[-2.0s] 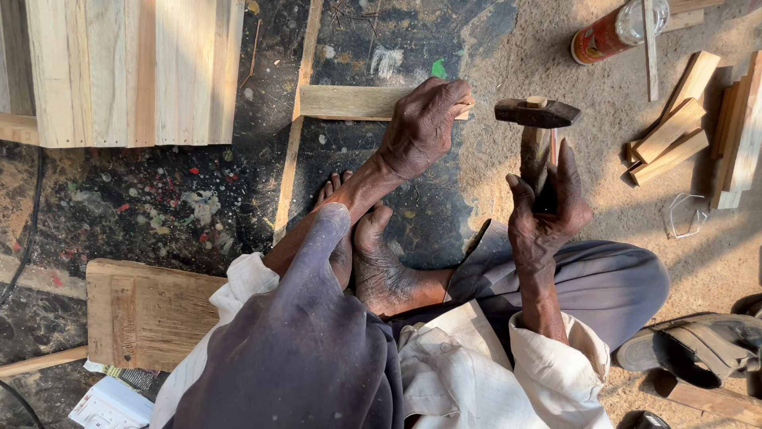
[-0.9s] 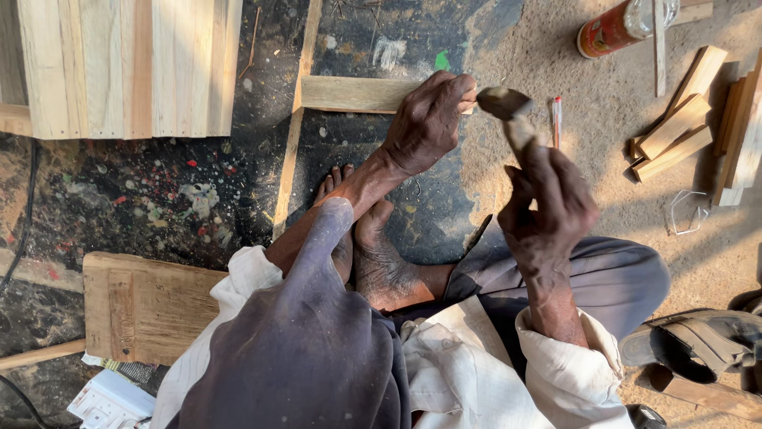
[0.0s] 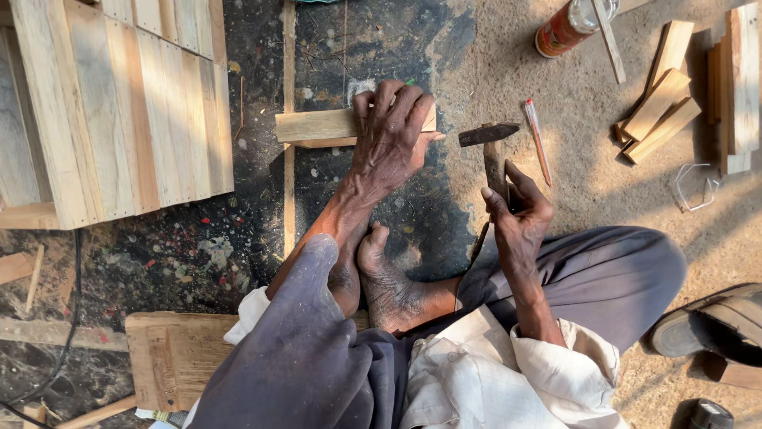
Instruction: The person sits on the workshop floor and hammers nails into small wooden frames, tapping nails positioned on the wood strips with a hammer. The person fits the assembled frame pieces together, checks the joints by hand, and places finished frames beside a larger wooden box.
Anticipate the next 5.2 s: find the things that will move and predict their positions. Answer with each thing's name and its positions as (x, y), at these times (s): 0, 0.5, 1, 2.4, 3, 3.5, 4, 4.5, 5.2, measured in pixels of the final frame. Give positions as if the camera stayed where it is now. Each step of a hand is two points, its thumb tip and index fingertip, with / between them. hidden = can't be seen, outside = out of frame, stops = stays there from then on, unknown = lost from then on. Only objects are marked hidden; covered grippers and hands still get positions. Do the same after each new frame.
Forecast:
hammer with wooden handle: (492, 150) (458, 149) (492, 135) (478, 132) (487, 130) (471, 130) (472, 125) (468, 129) (481, 128)
small rectangular wooden frame: (355, 126) (348, 135) (362, 128) (370, 124) stops
right hand: (485, 189)/(506, 162) (449, 187)/(464, 164) (490, 182)/(514, 158) (499, 172)/(507, 144) (498, 168)/(505, 143) (493, 171)/(497, 143) (493, 166)/(500, 142) (496, 172)/(497, 144) (487, 166)/(490, 141)

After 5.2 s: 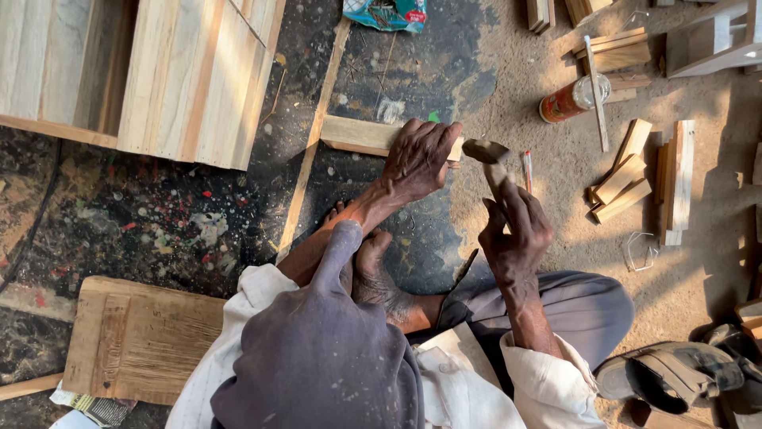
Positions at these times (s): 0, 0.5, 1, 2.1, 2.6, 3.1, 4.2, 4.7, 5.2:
hammer with wooden handle: (491, 164) (474, 166) (474, 184) (457, 171) (458, 175) (460, 181) (462, 184) (477, 179) (504, 164)
small rectangular wooden frame: (391, 139) (389, 138) (375, 139) (356, 124) (391, 146) (382, 146) stops
left hand: (443, 156)/(456, 125) (453, 159)/(454, 124) (369, 166)/(364, 160) (344, 86)/(351, 96) (393, 141)/(394, 130) (326, 65)/(335, 57) (321, 45)/(331, 37) (449, 131)/(452, 124) (446, 138)/(449, 124)
right hand: (488, 199)/(497, 177) (489, 201)/(492, 177) (468, 209)/(496, 180) (444, 200)/(468, 168) (452, 203)/(475, 172) (455, 206)/(479, 176) (455, 206)/(480, 176) (464, 206)/(492, 180) (488, 202)/(533, 170)

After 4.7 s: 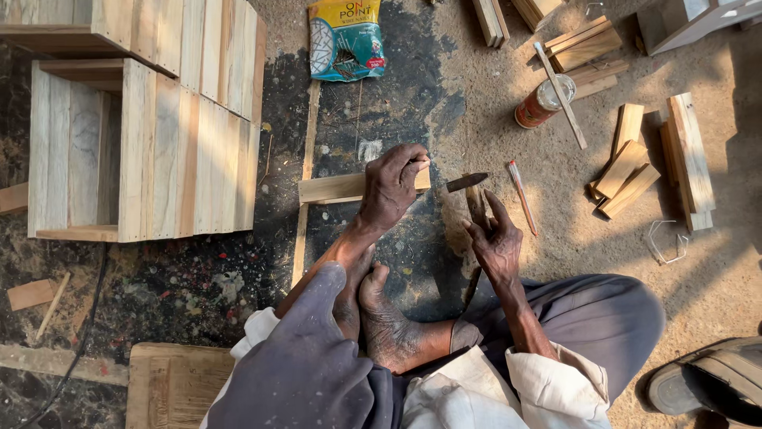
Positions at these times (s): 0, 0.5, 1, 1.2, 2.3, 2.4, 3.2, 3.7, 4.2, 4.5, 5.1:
hammer with wooden handle: (473, 195) (481, 181) (458, 170) (451, 174) (460, 169) (452, 172) (452, 171) (467, 173) (471, 170) (465, 175) (449, 171)
left hand: (423, 159)/(425, 153) (424, 165)/(423, 152) (427, 171)/(425, 152) (423, 175)/(425, 156) (437, 188)/(424, 164) (434, 187)/(423, 165) (436, 187)/(422, 173) (428, 184)/(423, 168) (428, 183)/(421, 170) (430, 185)/(422, 168) (428, 182)/(422, 157)
right hand: (466, 225)/(489, 194) (475, 220)/(509, 182) (472, 207)/(478, 177) (472, 213)/(475, 182) (476, 207)/(476, 179) (472, 211)/(471, 183) (470, 206)/(470, 177) (473, 203)/(472, 176) (475, 200)/(477, 176) (469, 204)/(469, 177) (473, 204)/(469, 177)

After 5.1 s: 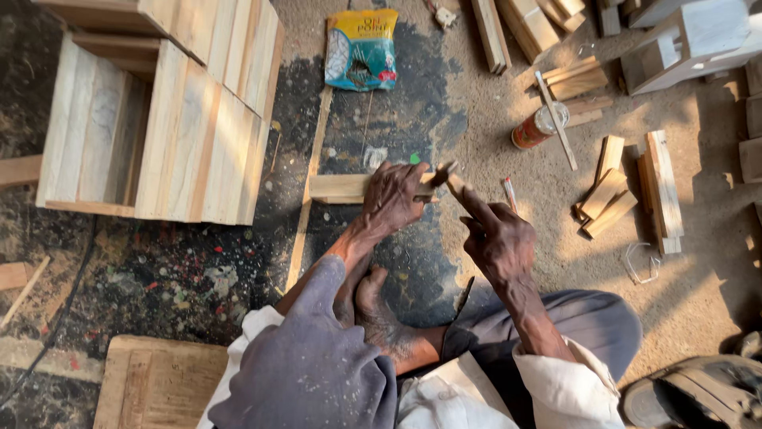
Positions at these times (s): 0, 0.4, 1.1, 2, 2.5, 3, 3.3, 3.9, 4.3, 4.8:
hammer with wooden handle: (451, 181) (459, 184) (451, 190) (458, 228) (458, 228) (454, 228) (450, 229) (454, 228) (458, 228) (464, 214)
small rectangular wooden frame: (371, 188) (372, 188) (373, 186) (375, 187) (375, 187) (364, 174) (357, 184) (373, 193) (376, 203) (375, 201)
left hand: (427, 193)/(423, 169) (422, 193)/(424, 158) (427, 192)/(426, 160) (391, 211)/(381, 181) (378, 219)/(371, 196) (367, 205)/(379, 187) (351, 204)/(363, 183) (379, 183)/(385, 173) (420, 214)/(405, 167) (397, 192)/(393, 188)
right hand: (471, 215)/(471, 189) (467, 217)/(467, 190) (472, 231)/(467, 204) (449, 251)/(465, 224) (447, 249)/(465, 222) (443, 250)/(463, 224) (441, 249)/(461, 224) (442, 249)/(463, 223) (449, 248)/(466, 224) (458, 242)/(473, 216)

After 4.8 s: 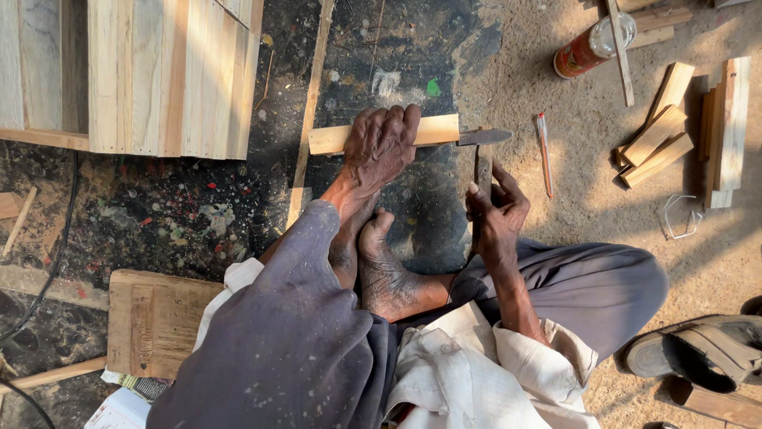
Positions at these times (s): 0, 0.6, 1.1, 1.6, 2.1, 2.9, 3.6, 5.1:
hammer with wooden handle: (485, 154) (482, 154) (479, 123) (471, 115) (348, 128) (525, 167) hidden (495, 195)
small rectangular wooden frame: (383, 135) (382, 133) (386, 134) (390, 132) (406, 130) (383, 134) (381, 137) (384, 157)
left hand: (409, 126)/(405, 120) (410, 123)/(404, 120) (415, 124)/(409, 120) (418, 119)/(412, 115) (446, 128)/(440, 111) (414, 146)/(414, 107) (324, 139)/(297, 113) (344, 164)/(325, 139)
right hand: (475, 185)/(495, 156) (465, 189)/(486, 160) (490, 170)/(497, 143) (475, 158)/(481, 126) (384, 136)/(360, 118) (502, 199)/(531, 170) (473, 139)/(476, 119) (468, 151)/(461, 136)

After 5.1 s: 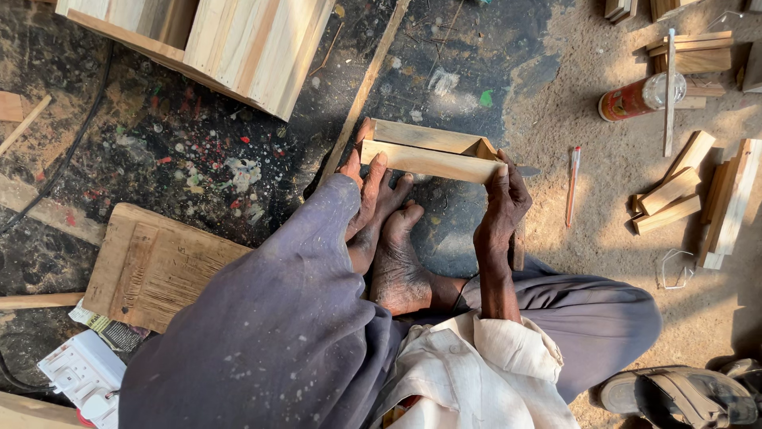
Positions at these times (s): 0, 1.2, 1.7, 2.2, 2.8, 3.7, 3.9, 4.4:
hammer with wooden handle: (518, 248) (518, 248) (518, 248) (518, 248) (518, 248) (518, 248) (503, 201) (498, 244)
small rectangular wooden frame: (431, 153) (462, 100) stops
left hand: (389, 150)/(372, 122) (388, 32)/(386, 23) (387, 37)/(403, 13) (322, 39)/(336, 16) (398, 29)/(405, 22) outside/(409, 2) (470, 49)/(470, 56) (522, 122)/(530, 112)
right hand: (504, 167)/(497, 152) (529, 178)/(542, 167) (514, 175)/(524, 161) (514, 175)/(523, 162) (514, 176)/(524, 161) (508, 191)/(533, 165) (500, 209)/(529, 173) (494, 246)/(530, 220)

